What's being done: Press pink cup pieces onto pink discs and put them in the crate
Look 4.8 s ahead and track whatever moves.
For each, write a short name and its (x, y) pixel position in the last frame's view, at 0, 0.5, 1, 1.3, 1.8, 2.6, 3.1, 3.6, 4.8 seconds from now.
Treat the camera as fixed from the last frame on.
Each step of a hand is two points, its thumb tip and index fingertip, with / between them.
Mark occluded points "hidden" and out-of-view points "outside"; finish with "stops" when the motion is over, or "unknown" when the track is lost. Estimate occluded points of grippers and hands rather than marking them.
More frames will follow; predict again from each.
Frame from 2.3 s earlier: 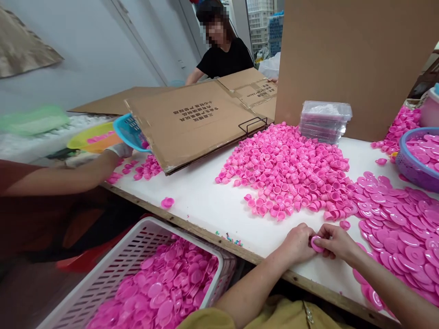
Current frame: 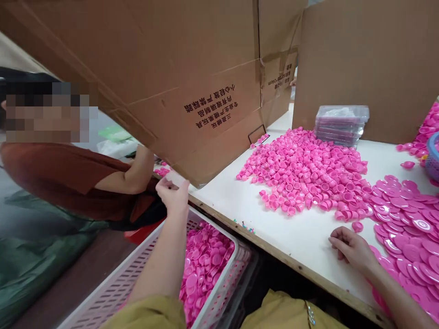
pink plastic cup piece: (357, 227) (357, 227) (357, 227) (357, 227) (357, 227) (357, 227) (354, 222) (316, 227) (317, 227)
right hand: (329, 238)/(333, 241) (329, 237)/(333, 240) (331, 236)/(334, 237) (332, 236)/(335, 237) (331, 239)/(332, 240) (393, 230)/(392, 227) (387, 227)/(387, 223) (392, 225)/(389, 222) (314, 227)/(323, 228)

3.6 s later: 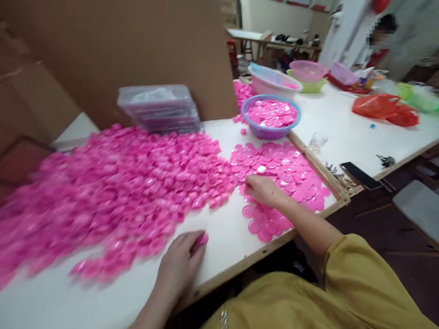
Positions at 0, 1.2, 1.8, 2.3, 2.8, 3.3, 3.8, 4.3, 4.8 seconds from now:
pink plastic cup piece: hidden hidden hidden hidden hidden (166, 242) (195, 249) (192, 254) (191, 252)
pink plastic disc: hidden hidden hidden hidden hidden (229, 223) (214, 236) (198, 250) (197, 249)
left hand: (207, 237)/(208, 231) (209, 245)/(203, 238) (210, 244)/(201, 241) (214, 243)/(207, 237) outside (168, 251)/(168, 242) (203, 246)/(203, 244) (202, 251)/(203, 244) (202, 249)/(198, 251)
right hand: (250, 188)/(248, 187) (199, 243)/(207, 236) (198, 243)/(208, 234) (200, 242)/(206, 235) (250, 207)/(251, 201) (227, 222)/(230, 222) (208, 237)/(215, 230) (194, 252)/(202, 241) (191, 253)/(197, 242)

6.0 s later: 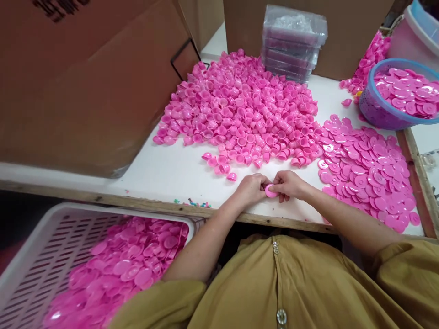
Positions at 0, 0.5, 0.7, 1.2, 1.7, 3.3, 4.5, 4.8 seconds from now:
pink plastic disc: (271, 190) (270, 188) (270, 189) (252, 209) hidden hidden hidden hidden
pink plastic disc: hidden hidden hidden hidden hidden (283, 185) (237, 193) hidden
left hand: (275, 193)/(271, 191) (272, 198)/(268, 189) (272, 199)/(267, 189) (252, 209)/(247, 210) (148, 225)/(143, 225) (281, 193)/(278, 189) (239, 203)/(235, 196) (170, 212)/(168, 207)
right hand: (269, 190)/(275, 188) (269, 190)/(274, 188) (270, 191)/(274, 188) (263, 200)/(264, 199) (313, 158)/(312, 154) (283, 188)/(284, 183) (306, 178)/(311, 179) (324, 180)/(331, 179)

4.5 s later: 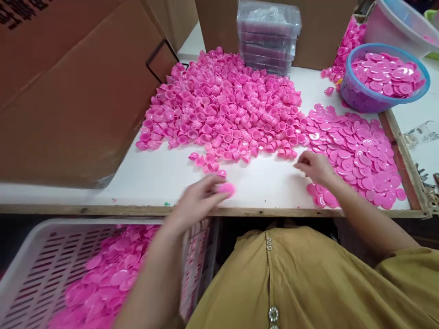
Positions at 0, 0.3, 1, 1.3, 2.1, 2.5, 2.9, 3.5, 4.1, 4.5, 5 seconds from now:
pink plastic disc: hidden (311, 166) (280, 181) (278, 177) (272, 178) (273, 176) (157, 238) hidden hidden hidden hidden
pink plastic cup piece: hidden hidden hidden hidden hidden hidden hidden (250, 166) (265, 180) (262, 180) hidden
pink plastic disc: hidden hidden hidden hidden hidden hidden hidden (292, 178) (278, 173) (266, 181) (266, 178)
left hand: (228, 198)/(224, 192) (159, 214)/(157, 211) (266, 185)/(266, 182) (270, 186)/(268, 174) (275, 185)/(271, 180) (277, 184)/(277, 179) (172, 238)/(165, 230) (251, 169)/(253, 166) (266, 182)/(267, 178) (269, 185)/(266, 183) (268, 183)/(265, 179)
right hand: (295, 169)/(299, 169) (313, 169)/(319, 167) (274, 180)/(282, 177) (275, 175)/(283, 173) (270, 180)/(278, 176) (272, 178)/(279, 175) (306, 170)/(307, 166) (290, 175)/(294, 178) (276, 173)/(282, 171) (264, 180)/(270, 179) (259, 182)/(270, 178)

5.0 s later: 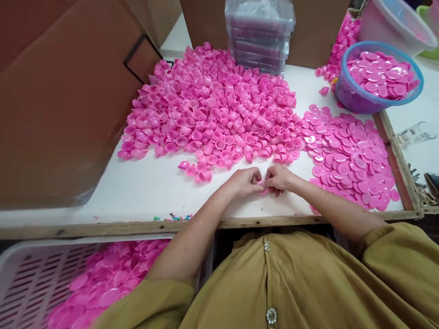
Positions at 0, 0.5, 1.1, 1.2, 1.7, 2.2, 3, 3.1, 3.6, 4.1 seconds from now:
pink plastic cup piece: hidden hidden (233, 165) (239, 169) (252, 189) (254, 196) hidden hidden hidden hidden
pink plastic disc: hidden hidden (300, 173) (294, 175) (277, 190) (260, 197) (260, 193) (261, 193) (258, 190) hidden
right hand: (255, 188)/(266, 184) (316, 158)/(320, 155) (299, 170)/(300, 173) (293, 173)/(295, 175) (273, 190)/(280, 187) (254, 196)/(266, 192) (255, 193)/(265, 191) (256, 193)/(265, 192) (256, 194)/(262, 190) (312, 184)/(313, 179)

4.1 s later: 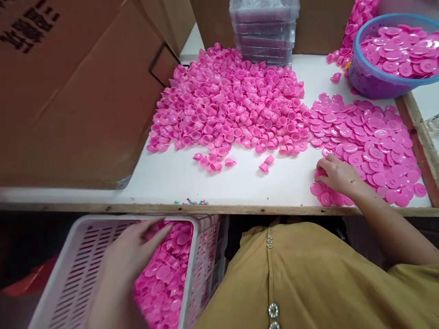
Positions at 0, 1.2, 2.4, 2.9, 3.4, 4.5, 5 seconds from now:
pink plastic cup piece: (263, 168) hidden hidden (264, 182) (260, 183) hidden hidden
pink plastic disc: hidden (270, 183) (268, 188) (266, 184) (266, 185) (263, 173) (258, 183)
left hand: (174, 223)/(168, 221) (273, 188)/(270, 186) (266, 186)/(270, 188) (267, 186)/(266, 186) (265, 185)/(263, 186) (265, 177)/(264, 172) (259, 184)/(258, 180)
right hand: (319, 175)/(320, 171) (268, 185)/(277, 182) (262, 190)/(276, 184) (262, 183)/(275, 180) (261, 183)/(272, 180) (262, 177)/(266, 172) (268, 172)/(274, 171)

